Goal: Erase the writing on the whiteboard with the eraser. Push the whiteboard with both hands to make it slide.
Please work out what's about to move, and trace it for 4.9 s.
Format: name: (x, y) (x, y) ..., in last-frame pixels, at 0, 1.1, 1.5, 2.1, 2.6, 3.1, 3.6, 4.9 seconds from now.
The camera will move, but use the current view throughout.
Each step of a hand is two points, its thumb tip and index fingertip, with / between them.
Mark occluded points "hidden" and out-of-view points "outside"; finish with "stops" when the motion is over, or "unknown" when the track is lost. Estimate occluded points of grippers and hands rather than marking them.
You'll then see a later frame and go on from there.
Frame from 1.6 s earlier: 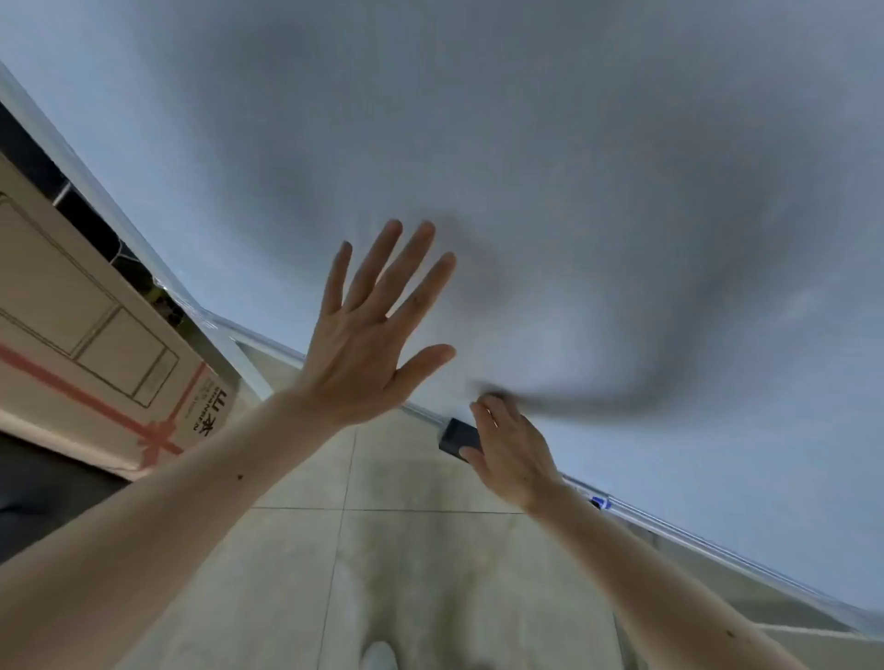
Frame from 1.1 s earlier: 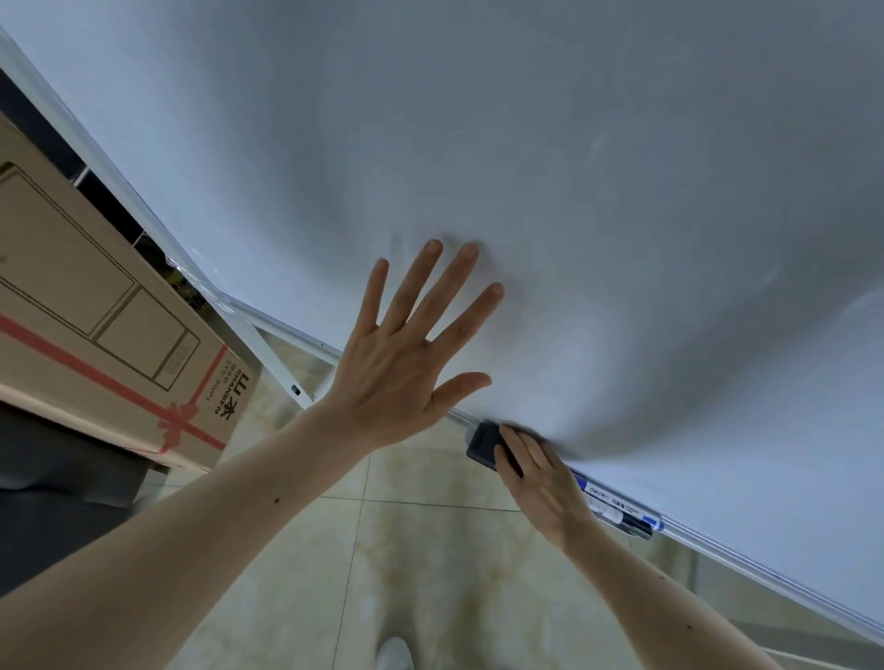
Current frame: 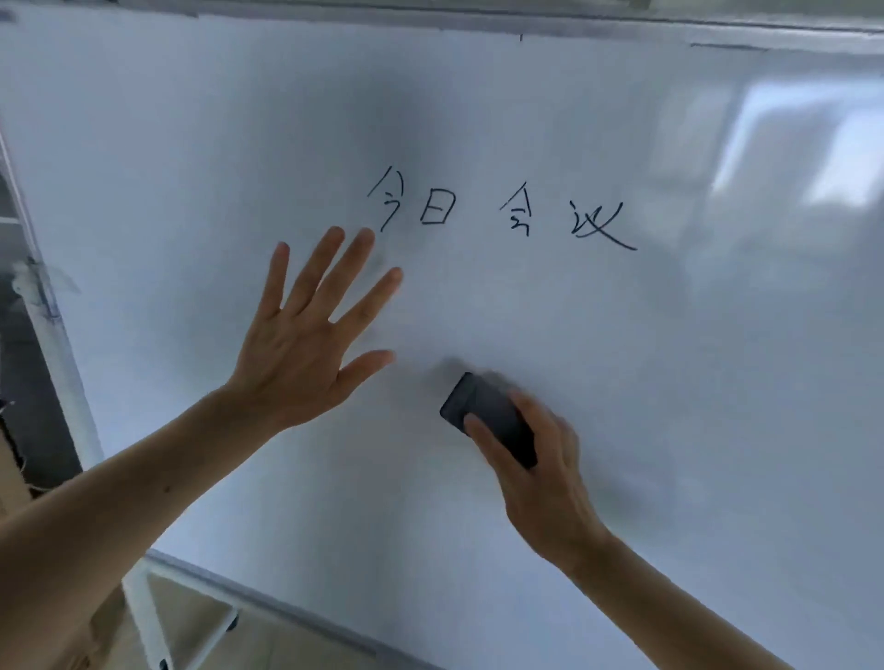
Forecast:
dark gray whiteboard eraser: (489, 417) (422, 174) (339, 183) (676, 202) (271, 270) (391, 534) (400, 652) (353, 616)
left hand: (394, 342)/(392, 259) (337, 43)/outside (345, 52)/outside (351, 45)/outside (356, 65)/outside (417, 335)/(403, 264) (427, 480)/(417, 419) (719, 565)/(759, 470)
right hand: (464, 449)/(463, 410) (410, 160)/(462, 163) (348, 211)/(345, 162) (695, 188)/(689, 215) (289, 286)/(270, 262) (412, 543)/(392, 523) outside/(406, 653) (748, 631)/(817, 567)

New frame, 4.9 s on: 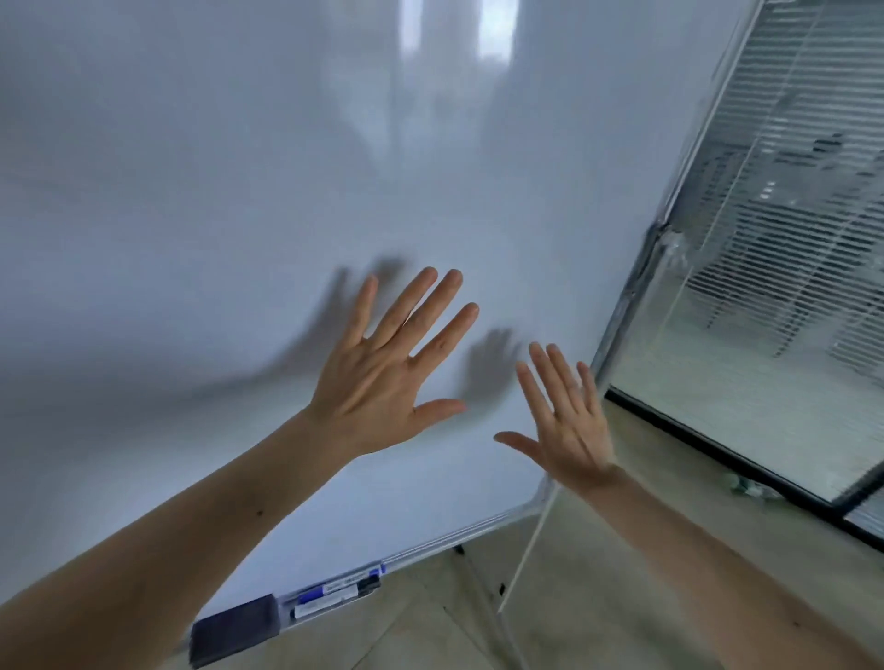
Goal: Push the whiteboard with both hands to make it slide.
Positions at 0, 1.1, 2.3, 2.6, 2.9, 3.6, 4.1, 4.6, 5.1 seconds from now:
large wheeled whiteboard: (318, 263) (327, 215) (249, 173) (224, 168) (212, 166) (161, 150) outside outside outside
left hand: (459, 393)/(464, 296) (409, 317)/(439, 228) (333, 230)/(339, 166) (312, 219)/(319, 159) (297, 213)/(306, 156) (239, 215)/(232, 146) outside outside outside
right hand: (496, 427)/(525, 356) (474, 317)/(479, 228) (363, 221)/(363, 166) (347, 220)/(342, 160) (336, 215)/(329, 159) (267, 208)/(259, 138) (37, 282)/outside outside outside

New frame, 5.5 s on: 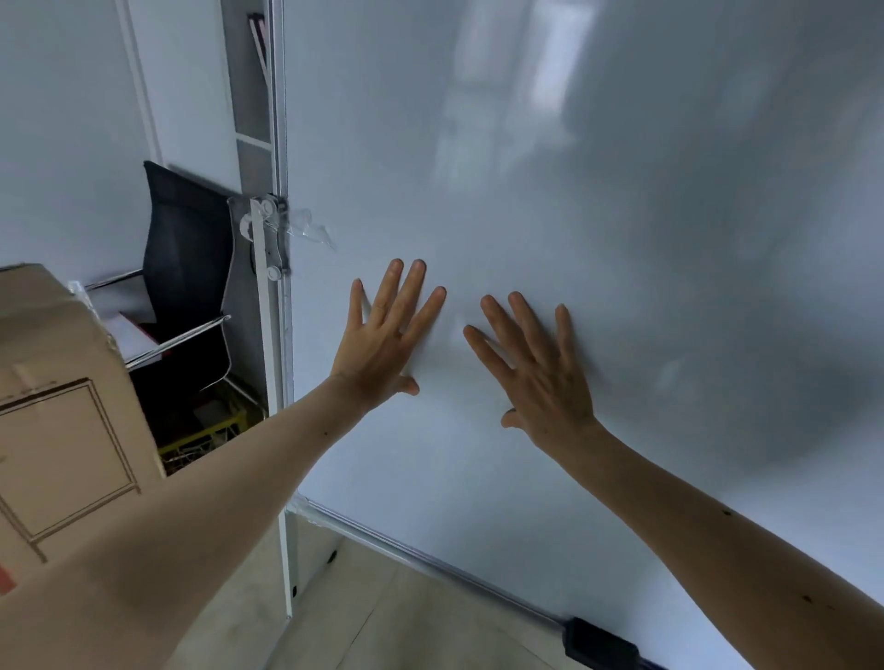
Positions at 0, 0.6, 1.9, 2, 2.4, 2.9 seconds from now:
large wheeled whiteboard: (587, 290) (605, 265) (647, 271) (678, 276) (818, 323) outside
left hand: (409, 401)/(432, 285) (455, 339)/(478, 243) (528, 336)/(571, 248) (568, 349)/(624, 263) (807, 452)/outside outside
right hand: (512, 427)/(482, 319) (542, 347)/(513, 272) (622, 366)/(625, 288) (679, 394)/(697, 312) outside outside

